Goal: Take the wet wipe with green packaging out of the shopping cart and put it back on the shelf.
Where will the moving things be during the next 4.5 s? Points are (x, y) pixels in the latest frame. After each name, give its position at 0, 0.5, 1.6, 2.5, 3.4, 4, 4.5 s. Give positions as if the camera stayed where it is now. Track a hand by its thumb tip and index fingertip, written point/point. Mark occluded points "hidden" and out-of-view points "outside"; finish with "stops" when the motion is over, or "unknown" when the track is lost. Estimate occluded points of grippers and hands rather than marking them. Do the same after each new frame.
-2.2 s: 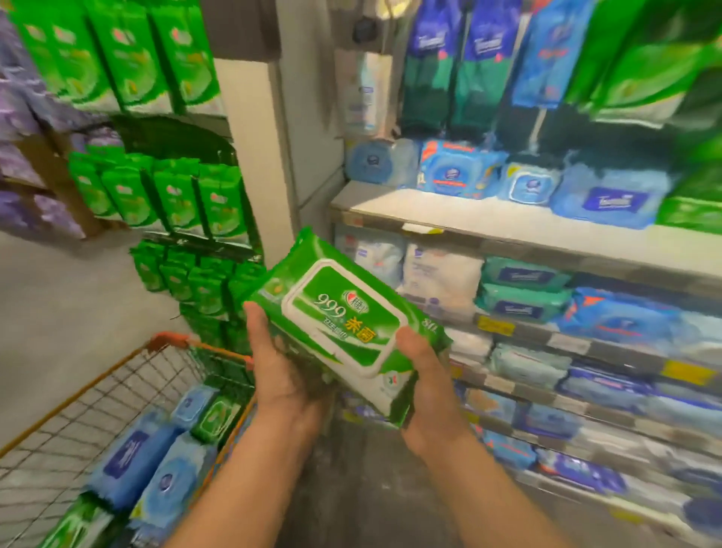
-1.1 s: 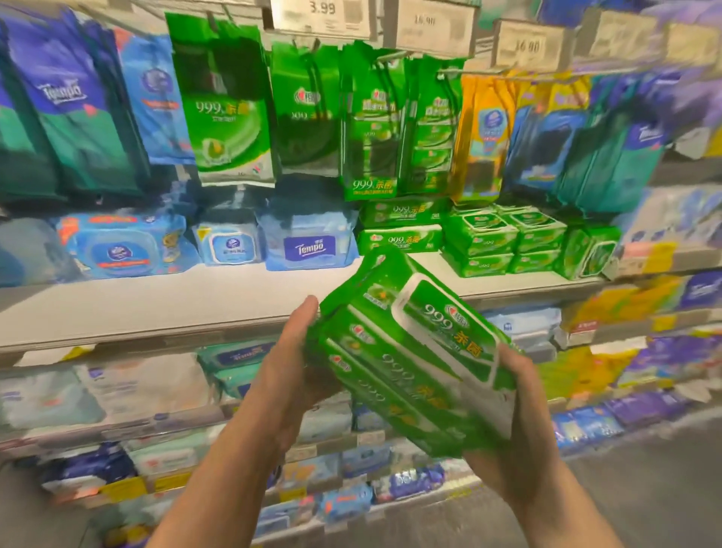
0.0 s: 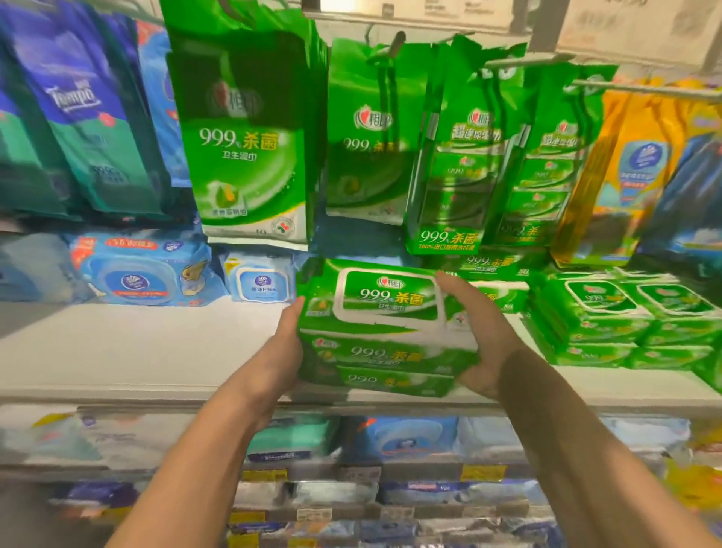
green wet wipe pack with white lid: (387, 313) (459, 315) (497, 336) (490, 314) (489, 315) (519, 348) (519, 348)
green wet wipe pack with white lid: (384, 379) (335, 340) (335, 340) (335, 340) (335, 340) (356, 348) (351, 346)
left hand: (298, 301)/(329, 321) (354, 298)/(347, 281) (463, 368)/(422, 300) (456, 337)/(439, 296) (478, 331)/(459, 293) (336, 304)/(306, 282) (320, 314)/(303, 329)
right hand: (429, 267)/(429, 284) (497, 271)/(480, 280) (504, 323)/(512, 327) (482, 342)/(492, 301) (502, 345)/(506, 304) (408, 341)/(418, 353) (369, 365)/(382, 362)

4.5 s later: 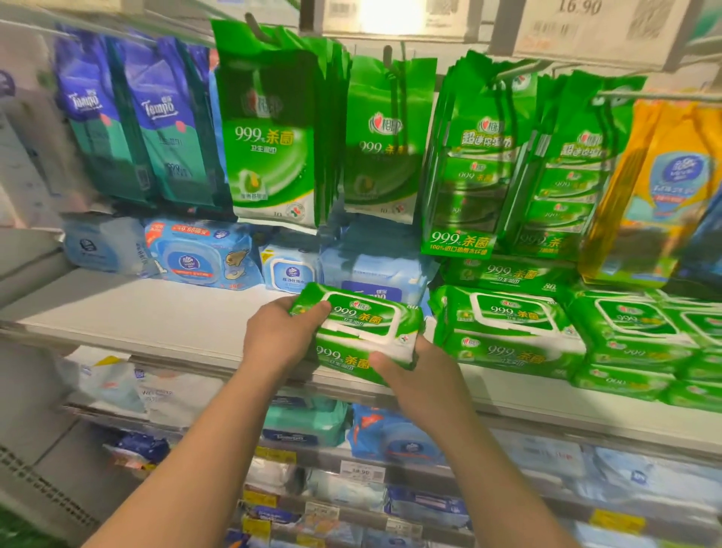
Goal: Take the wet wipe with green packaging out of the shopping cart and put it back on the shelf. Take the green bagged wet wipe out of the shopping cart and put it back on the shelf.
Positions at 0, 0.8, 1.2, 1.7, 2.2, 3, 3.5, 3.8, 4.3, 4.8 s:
green wet wipe pack with white lid: (355, 330) (488, 315) (520, 299) (514, 292) (519, 296) (531, 305) hidden hidden hidden hidden
left hand: (332, 300)/(318, 313) (461, 338)/(439, 301) (492, 324)/(484, 297) (495, 314)/(482, 280) (480, 331)/(480, 277) (345, 420)/(278, 364) outside unknown
right hand: (368, 349)/(386, 353) (517, 333)/(518, 317) (565, 320)/(564, 293) (532, 303)/(554, 274) (515, 333)/(551, 277) (409, 400)/(435, 355) outside/(135, 475) outside outside outside

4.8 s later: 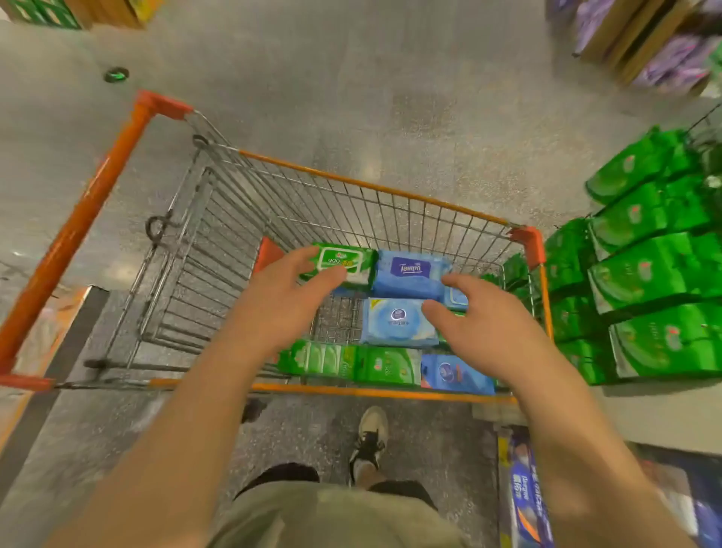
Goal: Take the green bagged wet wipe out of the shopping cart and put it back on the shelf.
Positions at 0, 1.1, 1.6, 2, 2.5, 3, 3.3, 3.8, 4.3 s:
tall green mini wipes bag: (318, 359) (318, 350) (316, 356) (318, 357) (332, 294) (377, 193) (451, 211) hidden hidden
left hand: (343, 262)/(323, 239) (307, 343)/(314, 361) (317, 344)/(329, 349) (306, 335)/(326, 350) (329, 287)/(347, 298) (383, 183)/(412, 203) (472, 191)/(504, 223) unknown
right hand: (425, 301)/(440, 271) (324, 352)/(333, 343) (317, 359)/(325, 358) (301, 347)/(315, 355) (321, 281)/(337, 303) (383, 179)/(393, 225) (472, 184)/(454, 235) unknown

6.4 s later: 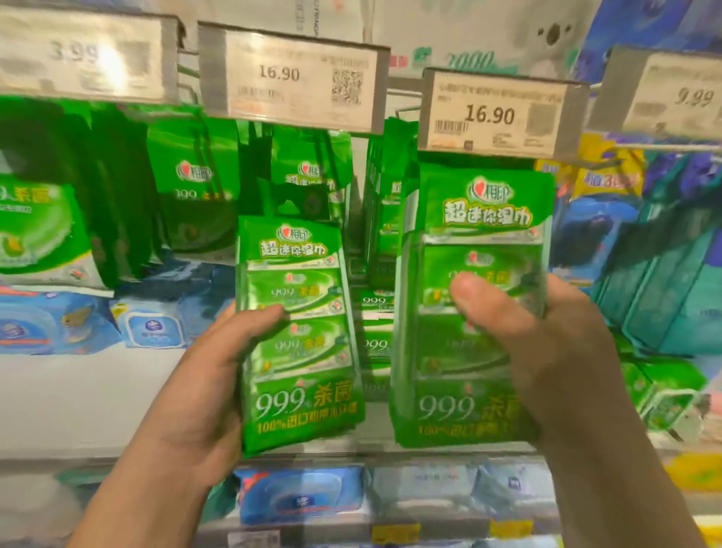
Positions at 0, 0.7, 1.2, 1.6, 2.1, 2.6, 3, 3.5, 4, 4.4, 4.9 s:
tall green mini wipes bag: hidden (467, 277) (421, 243) (404, 225) (434, 207) (434, 207) (434, 207) (434, 207) hidden hidden hidden
tall green mini wipes bag: (298, 322) (312, 326) (301, 329) (294, 332) (318, 334) (387, 336) (430, 352) (466, 313) (466, 273) (450, 275) (425, 237)
left hand: (274, 314)/(288, 319) (300, 310)/(315, 309) (284, 327)/(291, 312) (294, 339)/(306, 305) (349, 367)/(344, 307) (391, 349)/(397, 305) (431, 349)/(427, 316) (473, 375)/(449, 300) (466, 324)/(445, 252) (430, 329)/(399, 281) (408, 271)/(385, 289)
right hand: (455, 287)/(453, 288) (437, 287)/(439, 287) (445, 261)/(434, 293) (427, 234)/(424, 267) (432, 275)/(434, 285) (481, 317)/(478, 312) (479, 362)/(421, 365) (503, 343)/(474, 334) (504, 302)/(461, 309) (459, 302)/(442, 304) (432, 262)/(439, 295)

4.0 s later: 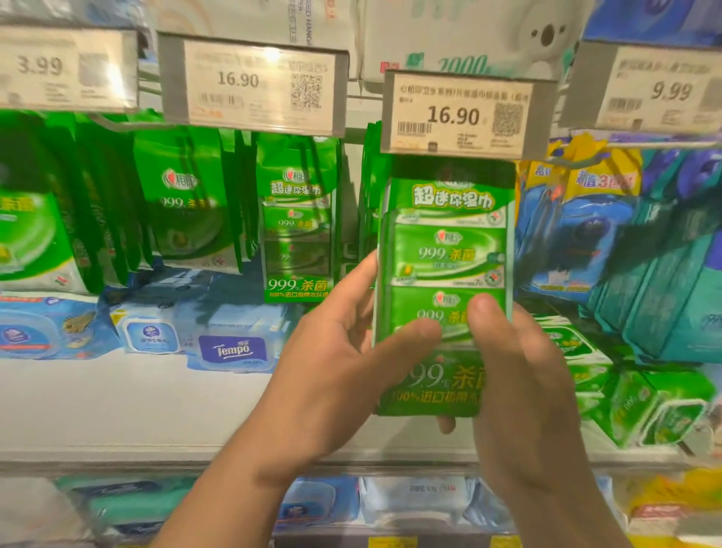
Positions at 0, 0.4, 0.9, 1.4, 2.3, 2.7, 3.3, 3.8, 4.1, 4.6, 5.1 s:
tall green mini wipes bag: (442, 277) (431, 280) (411, 241) (409, 236) hidden hidden hidden hidden hidden hidden hidden
left hand: (438, 329)/(421, 256) (409, 334)/(383, 286) (393, 276)/(372, 295) (364, 378)/(332, 336) unknown
right hand: (477, 306)/(437, 314) (435, 307)/(422, 309) (418, 267)/(426, 300) (410, 361)/(433, 329) outside unknown

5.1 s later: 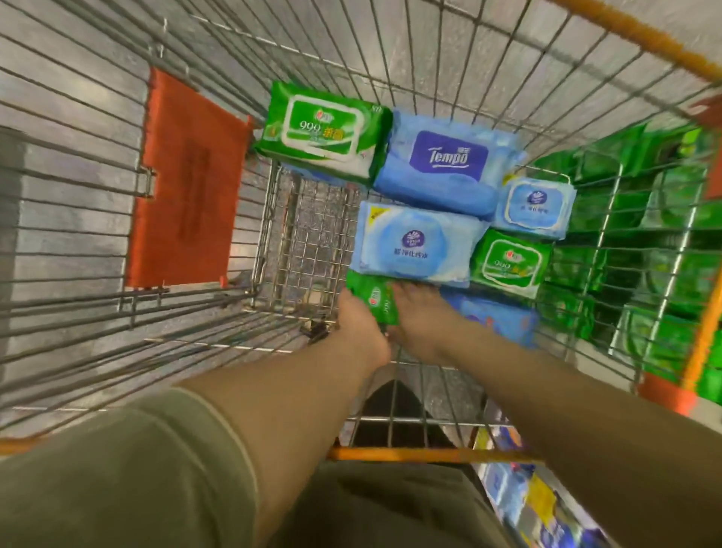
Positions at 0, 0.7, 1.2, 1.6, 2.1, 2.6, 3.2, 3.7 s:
small green wet wipe bags: (378, 298) (372, 292) (371, 294) (372, 295) (304, 261) (320, 165) hidden hidden
left hand: (355, 282)/(384, 283) (383, 278)/(408, 278) (375, 275)/(393, 272) (361, 267)/(376, 271) (309, 231)/(331, 247) (280, 40)/(348, 112) unknown
right hand: (384, 325)/(396, 277) (378, 309)/(392, 274) (371, 304)/(380, 300) (362, 307)/(356, 294) (275, 256)/(290, 260) (246, 121)/(252, 128) unknown

